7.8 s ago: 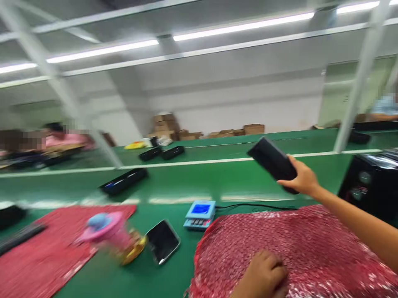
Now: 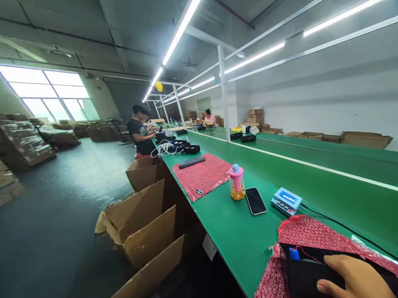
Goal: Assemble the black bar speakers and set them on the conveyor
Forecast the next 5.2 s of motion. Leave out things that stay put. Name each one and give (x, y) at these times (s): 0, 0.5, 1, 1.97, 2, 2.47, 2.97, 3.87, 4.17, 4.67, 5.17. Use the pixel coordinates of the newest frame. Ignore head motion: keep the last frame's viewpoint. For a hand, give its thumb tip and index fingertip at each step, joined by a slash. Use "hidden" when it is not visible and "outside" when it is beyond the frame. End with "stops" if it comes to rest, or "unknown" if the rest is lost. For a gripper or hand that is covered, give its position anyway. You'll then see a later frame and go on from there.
black speaker base with two drivers: hidden (342, 285) (357, 297) outside outside outside outside outside outside outside outside
black patterned speaker cover: hidden hidden outside outside outside outside outside (335, 283) (346, 277) (367, 283) outside

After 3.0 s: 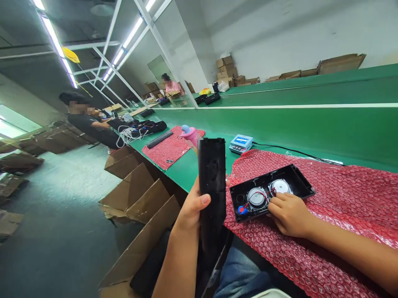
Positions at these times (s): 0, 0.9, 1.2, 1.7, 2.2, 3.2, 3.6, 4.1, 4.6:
black speaker base with two drivers: (271, 192) (274, 200) (275, 200) (282, 189) (272, 207) (267, 210) (265, 209) (260, 209) (263, 206)
black patterned speaker cover: (212, 195) (229, 184) (236, 178) (257, 177) (270, 190) (264, 193) (261, 193) (256, 195) (259, 191)
left hand: (208, 196)/(219, 173) (240, 204)/(218, 164) (243, 200)/(224, 162) (256, 202)/(249, 160) (276, 217)/(270, 172) (243, 226)/(231, 190) (242, 221)/(231, 190) (242, 216)/(230, 190) (242, 212)/(229, 189)
right hand: (271, 213)/(272, 215) (273, 220)/(274, 223) (272, 221)/(274, 222) (271, 213)/(268, 210) (286, 202)/(275, 171) (289, 206)/(274, 173) (288, 207)/(274, 174) (284, 207)/(272, 172) (258, 147)/(253, 133)

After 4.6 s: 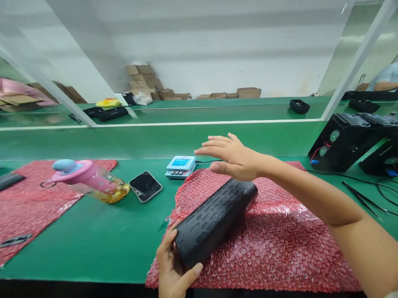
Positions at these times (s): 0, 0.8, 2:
black speaker base with two drivers: (222, 232) (221, 238) (197, 207)
black patterned speaker cover: (215, 217) (214, 226) (190, 200)
left hand: (199, 255)/(175, 234) (203, 250)/(176, 232) (189, 233)/(149, 230)
right hand: (203, 173)/(194, 159) (208, 198)/(224, 195) (228, 221)/(227, 224)

